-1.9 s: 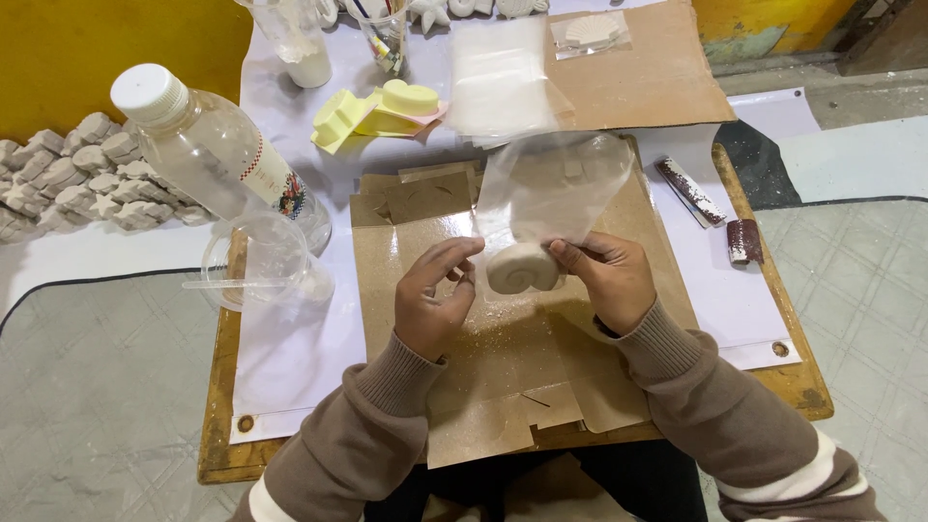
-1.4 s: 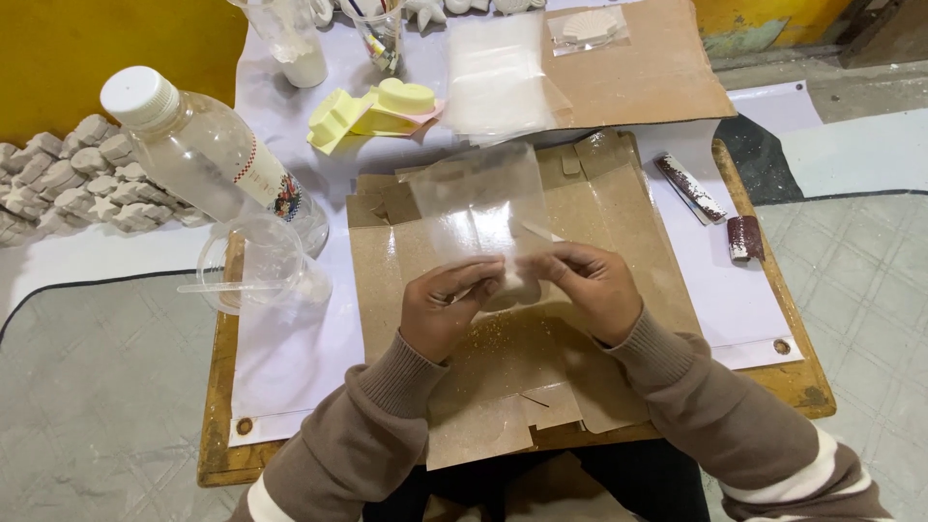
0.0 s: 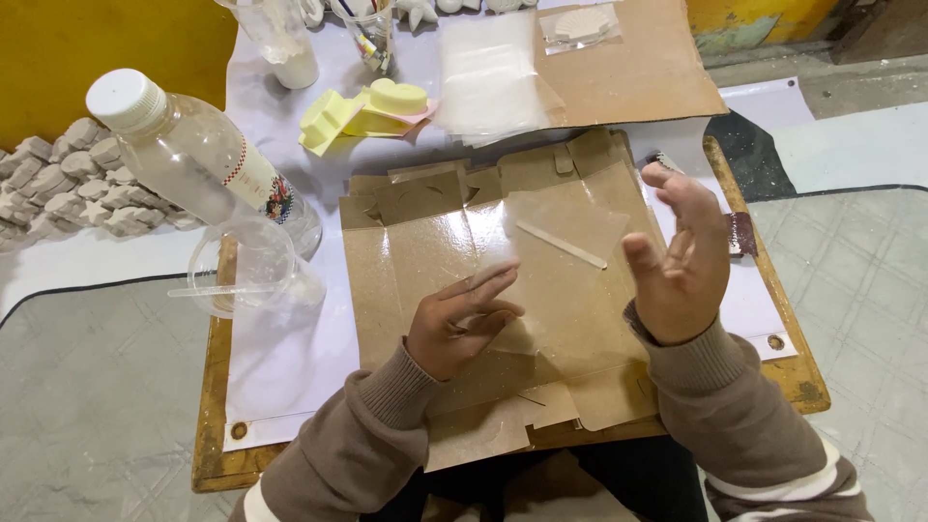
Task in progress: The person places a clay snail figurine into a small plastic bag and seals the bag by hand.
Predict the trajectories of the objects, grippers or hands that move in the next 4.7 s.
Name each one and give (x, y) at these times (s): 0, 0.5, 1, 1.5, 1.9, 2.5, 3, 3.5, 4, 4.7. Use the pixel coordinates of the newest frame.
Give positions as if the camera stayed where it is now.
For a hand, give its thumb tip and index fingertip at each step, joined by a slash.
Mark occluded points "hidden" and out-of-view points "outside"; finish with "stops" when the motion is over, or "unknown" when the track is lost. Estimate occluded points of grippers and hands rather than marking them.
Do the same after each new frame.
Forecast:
clear plastic bag with white snail figurine: (510, 297) (504, 319) (494, 283) (499, 276) (501, 271) (508, 269) (506, 274) (502, 287) stops
left hand: (511, 315)/(518, 280) (518, 325)/(519, 293) (495, 299)/(470, 258) (493, 301)/(472, 255) (494, 301)/(469, 255) (481, 281)/(488, 269) (474, 280)/(480, 272) (472, 282)/(478, 273) (458, 281)/(457, 264) (488, 291)/(486, 245)
right hand: (631, 235)/(674, 176) (514, 252)/(526, 274) (610, 242)/(599, 206) (566, 244)/(530, 254) (511, 299)/(495, 274) (530, 279)/(519, 264) (532, 282)/(523, 267) (551, 282)/(542, 265) (557, 280)/(548, 256) (542, 257)/(532, 243)

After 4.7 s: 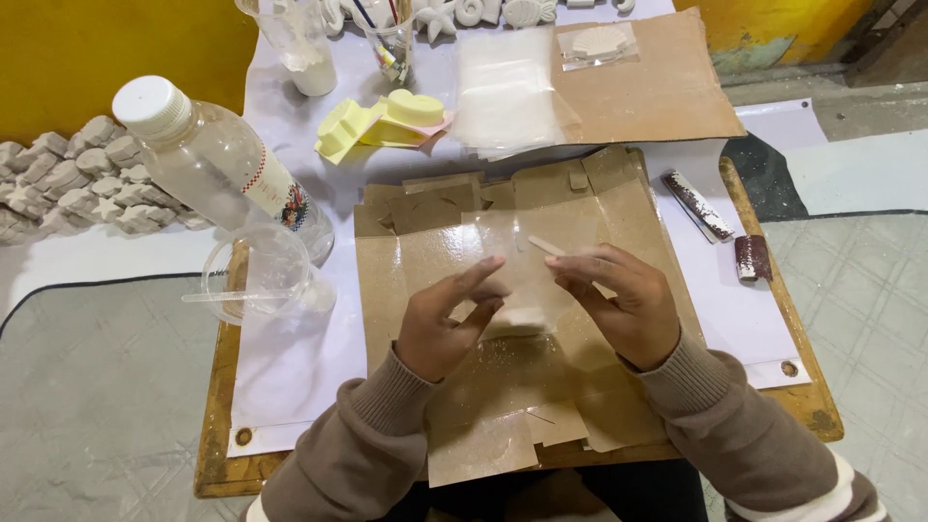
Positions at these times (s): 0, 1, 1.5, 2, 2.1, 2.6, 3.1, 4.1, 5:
left hand: (499, 305)/(500, 259) (480, 283)/(482, 259) (477, 285)/(482, 260) (475, 281)/(475, 251) (471, 278)/(474, 251) (459, 274)/(466, 251) (460, 273)/(459, 249) (485, 286)/(461, 238) (472, 278)/(461, 236)
right hand: (556, 272)/(547, 258) (558, 277)/(555, 248) (556, 279)/(553, 249) (549, 280)/(542, 275) (553, 274)/(543, 273) (557, 271)/(545, 269) (542, 284)/(536, 281) (558, 264)/(544, 283) (540, 289)/(551, 285)

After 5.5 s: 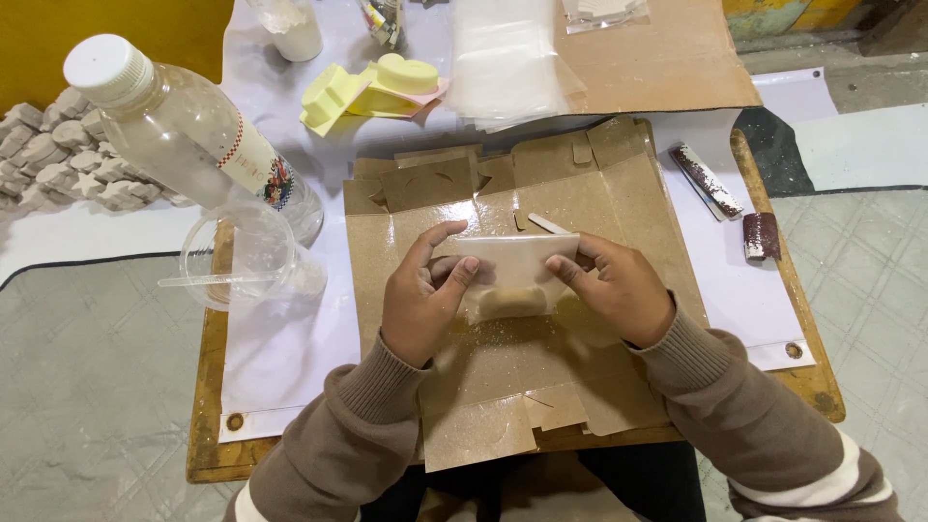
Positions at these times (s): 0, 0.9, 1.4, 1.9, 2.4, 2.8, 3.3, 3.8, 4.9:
left hand: (473, 260)/(463, 220) (469, 266)/(454, 217) (468, 256)/(456, 211) (477, 265)/(462, 218) (476, 261)/(463, 225) (471, 259)/(469, 229) (470, 257)/(469, 228) (459, 249)/(456, 213) (460, 255)/(439, 208)
right hand: (547, 258)/(548, 261) (564, 239)/(545, 242) (561, 248)/(543, 250) (561, 247)/(541, 248) (547, 261)/(545, 256) (548, 260)/(550, 264) (541, 279)/(550, 262) (554, 264)/(558, 211) (540, 310)/(529, 269)

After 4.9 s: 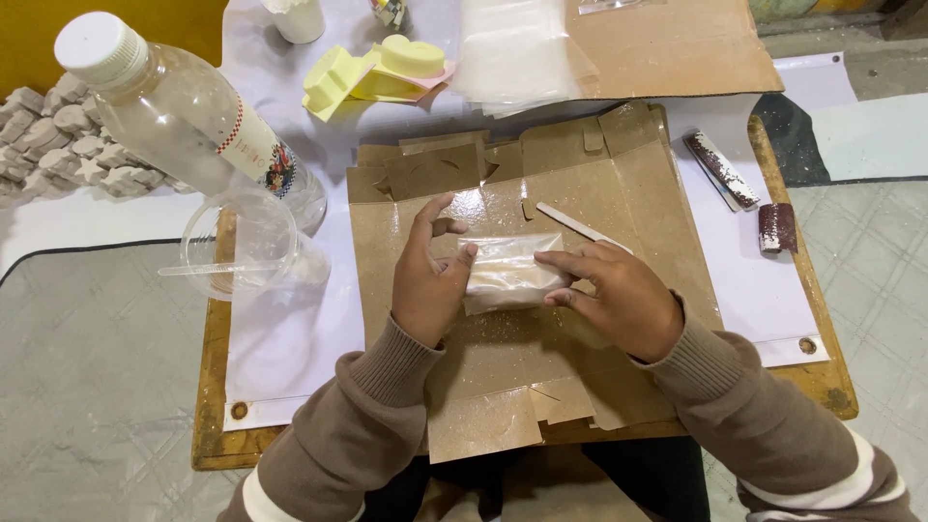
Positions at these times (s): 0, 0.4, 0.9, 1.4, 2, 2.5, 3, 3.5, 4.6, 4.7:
clear plastic bag with white snail figurine: (512, 273) (511, 284) (518, 291) (512, 273) (517, 246) (524, 235) (523, 239) (523, 243) stops
left hand: (466, 245)/(445, 197) (462, 263)/(472, 227) (507, 317)/(516, 278) (512, 299)/(511, 246) (516, 265)/(498, 235) (480, 251)/(485, 245) (474, 246)/(481, 253) (520, 271)/(500, 246) stops
right hand: (547, 303)/(537, 260) (546, 297)/(537, 283) (549, 289)/(540, 282) (531, 303)/(529, 260) (532, 274)/(537, 230) (553, 255)/(559, 213) (559, 252)/(575, 197) (554, 258)/(573, 204) (539, 260)/(542, 236) (536, 263)/(540, 237)

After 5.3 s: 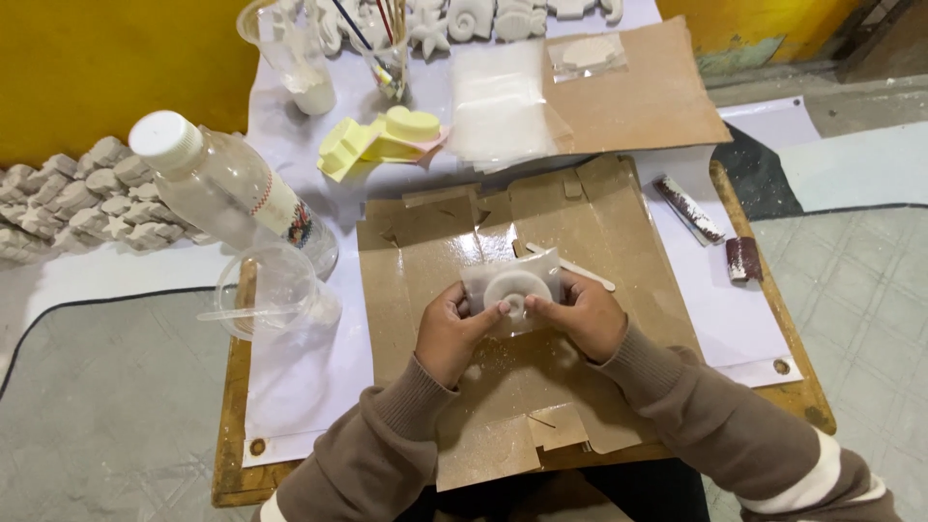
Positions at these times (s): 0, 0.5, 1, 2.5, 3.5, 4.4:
clear plastic bag with white snail figurine: (513, 291) (577, 159) (595, 59) (588, 69) stops
white seahorse figurine: hidden hidden hidden outside outside (512, 252)
left hand: (509, 306)/(494, 283) (461, 281)/(465, 262) (466, 281)/(472, 267) (473, 289)/(483, 278) (476, 296)/(484, 286) (503, 295)/(493, 245)
right hand: (520, 303)/(526, 292) (594, 150)/(598, 157) (608, 42)/(627, 59) outside outside (514, 277)/(522, 251)

